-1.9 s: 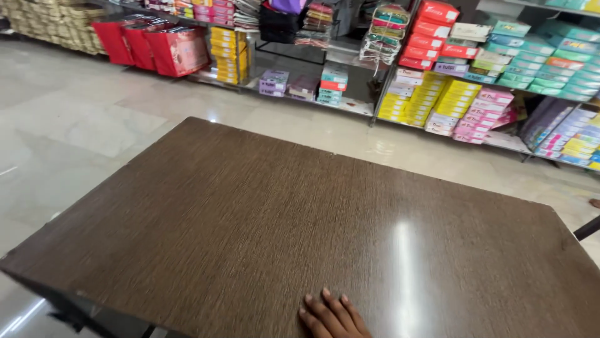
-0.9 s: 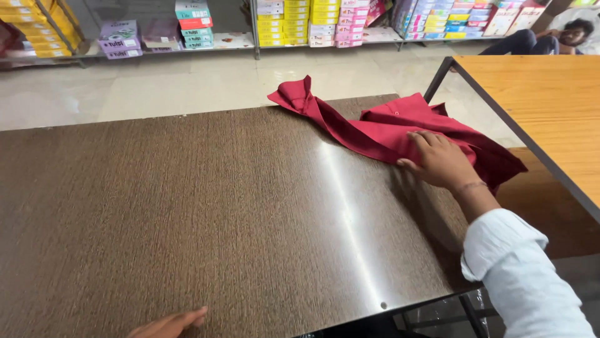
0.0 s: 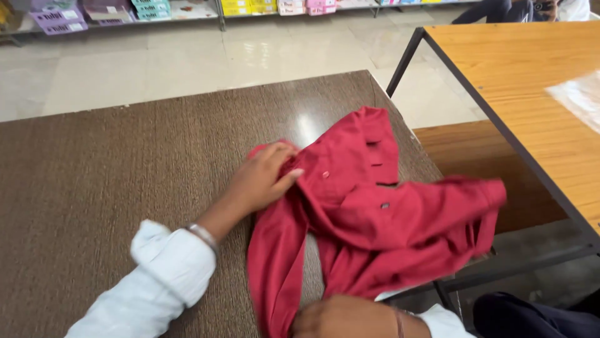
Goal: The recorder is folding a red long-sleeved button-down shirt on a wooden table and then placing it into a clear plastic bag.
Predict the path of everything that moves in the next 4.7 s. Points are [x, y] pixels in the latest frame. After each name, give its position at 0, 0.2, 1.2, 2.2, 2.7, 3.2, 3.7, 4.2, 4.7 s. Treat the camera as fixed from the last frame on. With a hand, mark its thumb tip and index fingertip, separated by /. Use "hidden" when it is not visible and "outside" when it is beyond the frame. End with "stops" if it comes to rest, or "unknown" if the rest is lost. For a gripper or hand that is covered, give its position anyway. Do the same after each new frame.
red long-sleeved shirt: [361, 216] [361, 220] [362, 196] [298, 224] [234, 251] [197, 197] [249, 167] [242, 139] [238, 152]
left hand: [294, 172]/[288, 151] [306, 179]/[295, 153] [108, 330]/[104, 302] [135, 292]/[153, 267] unknown
right hand: outside/[309, 333] [331, 332]/[313, 310] [447, 107]/[438, 100] [352, 262]/[347, 226] [364, 309]/[358, 289] [185, 162]/[174, 146] [358, 175]/[333, 163] [358, 146]/[348, 133] [397, 190]/[377, 167]

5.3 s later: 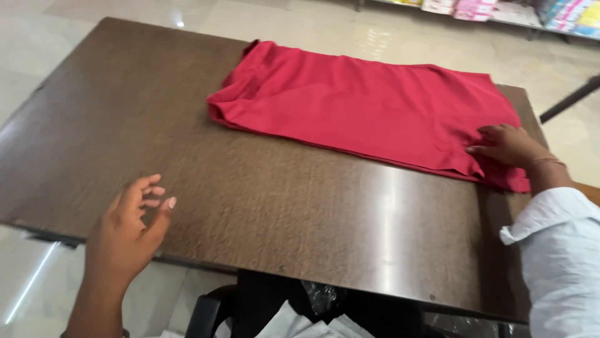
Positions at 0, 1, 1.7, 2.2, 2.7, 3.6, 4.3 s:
red long-sleeved shirt: [361, 108] [326, 140] [342, 143] [328, 165] [328, 170] [319, 164] [327, 155]
left hand: [171, 201]/[151, 176] outside/[104, 335] [235, 85]/[219, 58] [198, 150]/[178, 122] [235, 126]/[225, 92] [257, 77]/[248, 56] [271, 83]/[270, 67]
right hand: [468, 147]/[477, 131] [416, 232]/[423, 201] [415, 219]/[442, 192] [474, 247]/[486, 217] [414, 161]/[432, 124] [426, 87]/[437, 70] [289, 102]/[296, 78]

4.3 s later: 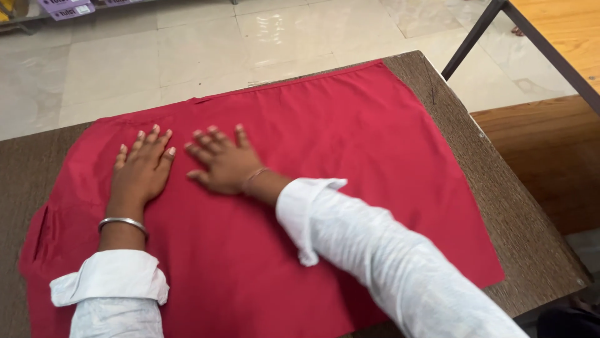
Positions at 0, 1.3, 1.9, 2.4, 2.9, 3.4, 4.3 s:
red long-sleeved shirt: [267, 202] [263, 203] [252, 198] [267, 209] [277, 211] [263, 214] [264, 217]
left hand: [171, 149]/[166, 129] [109, 215]/[92, 189] [210, 217]/[206, 186] [120, 287]/[107, 254] outside/[153, 310] [204, 337]/[189, 298] outside
right hand: [196, 168]/[197, 135] [391, 135]/[394, 111] [245, 217]/[246, 177] [405, 181]/[420, 147] [377, 270]/[376, 227] [281, 297]/[281, 255] [446, 253]/[461, 221]

